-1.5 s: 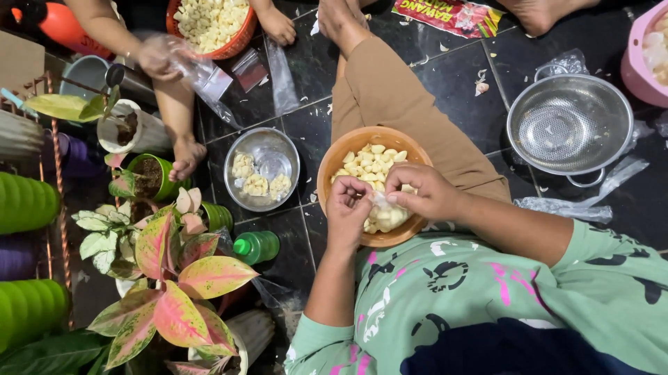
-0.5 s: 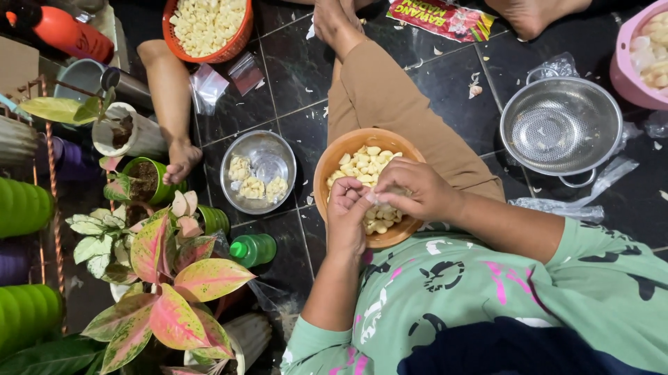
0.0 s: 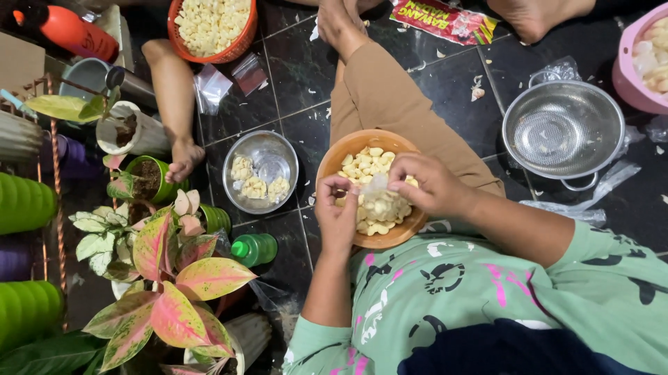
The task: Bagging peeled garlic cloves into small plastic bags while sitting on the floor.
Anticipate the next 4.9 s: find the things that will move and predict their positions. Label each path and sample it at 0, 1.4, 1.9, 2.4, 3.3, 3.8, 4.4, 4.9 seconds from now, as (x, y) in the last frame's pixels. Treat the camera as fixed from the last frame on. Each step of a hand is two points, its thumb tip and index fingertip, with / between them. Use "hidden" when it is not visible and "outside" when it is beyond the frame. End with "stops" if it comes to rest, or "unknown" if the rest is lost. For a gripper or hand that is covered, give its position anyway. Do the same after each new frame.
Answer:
small clear plastic garlic bag: (378, 198) (366, 180) (356, 182) (412, 202) (449, 127) (366, 176) (368, 178) (374, 168)
left hand: (357, 189)/(347, 181) (329, 180)/(327, 183) (345, 184)/(335, 182) (419, 266)/(421, 250) (315, 203)/(296, 188) (347, 181)/(329, 160) (343, 179)/(338, 178) (313, 166)/(313, 168)
right hand: (391, 186)/(394, 188) (384, 194)/(378, 183) (393, 179)/(388, 174) (433, 183)/(403, 172) (490, 111)/(481, 69) (376, 182)/(368, 147) (377, 163)/(379, 161) (385, 156)/(374, 127)

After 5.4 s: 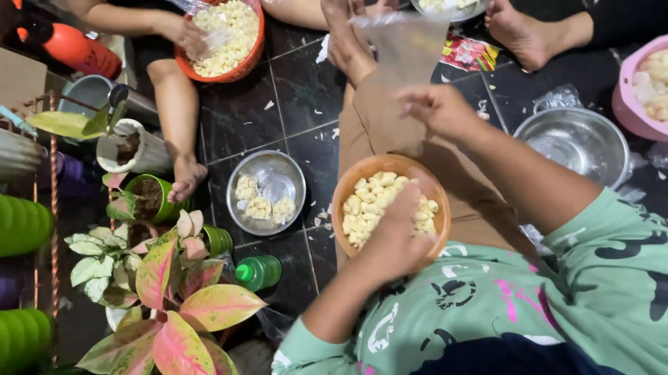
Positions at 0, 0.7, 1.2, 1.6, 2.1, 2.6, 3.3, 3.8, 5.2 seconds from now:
small clear plastic garlic bag: (402, 68) (319, 95) (325, 129) stops
small clear plastic garlic bag: (246, 187) (246, 187) (253, 176) (255, 167) (350, 203) (361, 221) (348, 197) (355, 186) (388, 206)
left hand: (439, 233)/(420, 181) (360, 207)/(361, 203) (267, 181)/(243, 172) (262, 168)/(246, 169) (356, 214)/(328, 192) (360, 228)/(333, 208) (361, 210)/(317, 191) (352, 190)/(315, 178) (409, 209)/(376, 186)
right hand: (407, 107)/(397, 97) (330, 76)/(323, 69) (321, 72)/(311, 43) (394, 97)/(386, 89) (383, 193)/(374, 197) (423, 244)/(432, 247) (403, 219)/(402, 216) (407, 204)/(406, 222) (404, 183)/(409, 186)

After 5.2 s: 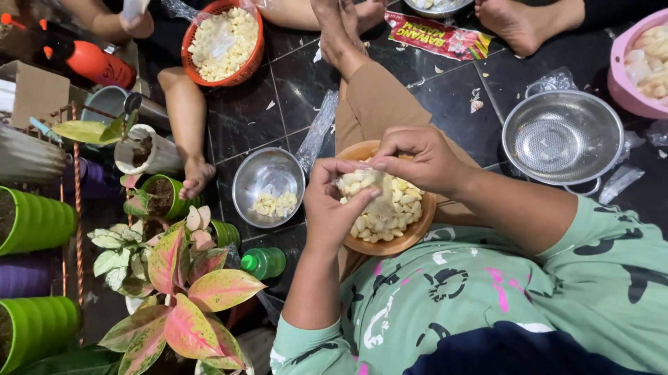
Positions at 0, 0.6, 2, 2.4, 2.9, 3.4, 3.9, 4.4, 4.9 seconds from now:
small clear plastic garlic bag: (367, 193) (369, 190) (291, 71) (279, 84) stops
small clear plastic garlic bag: (285, 204) hidden (287, 199) (275, 202) (348, 191) (411, 219) (401, 204) (357, 201) (390, 218)
left hand: (381, 192)/(349, 172) (324, 181)/(319, 176) (289, 204)/(276, 200) (274, 205)/(265, 203) (342, 203)/(330, 185) (398, 233)/(386, 218) (396, 217)/(391, 199) (356, 216)/(347, 190) (398, 230)/(386, 207)
right hand: (374, 167)/(379, 170) (376, 161)/(384, 162) (324, 77)/(296, 55) (337, 111)/(326, 107) (347, 198)/(325, 163) (389, 178)/(388, 178) (430, 182)/(426, 178) (429, 229)/(424, 213) (406, 225)/(398, 203)

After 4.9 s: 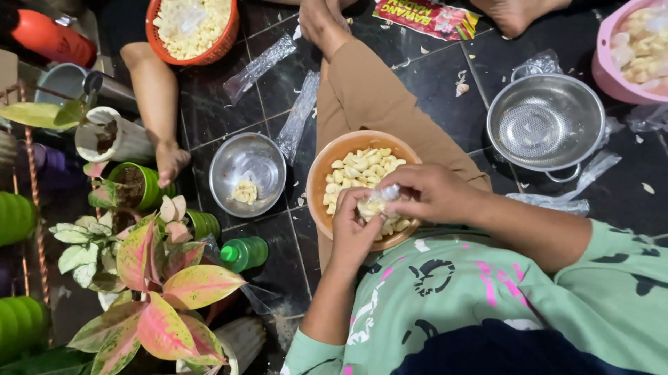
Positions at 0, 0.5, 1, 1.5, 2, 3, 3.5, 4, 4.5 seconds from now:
small clear plastic garlic bag: (376, 204) (381, 212) (363, 222) (403, 195) (413, 173) (339, 175) (362, 197) (365, 193) (370, 193)
left hand: (384, 216)/(371, 193) (381, 206)/(380, 205) (332, 214)/(335, 218) (409, 225)/(393, 190) (410, 226)/(393, 197) (312, 210)/(269, 190) (361, 212)/(359, 174) (366, 211)/(352, 193) (344, 197)/(344, 191)
right hand: (391, 211)/(383, 189) (387, 223)/(383, 207) (387, 216)/(391, 215) (406, 174)/(390, 176) (425, 124)/(401, 142) (425, 121)/(429, 122) (375, 198)/(366, 186) (381, 190)/(381, 189) (386, 177)/(389, 180)

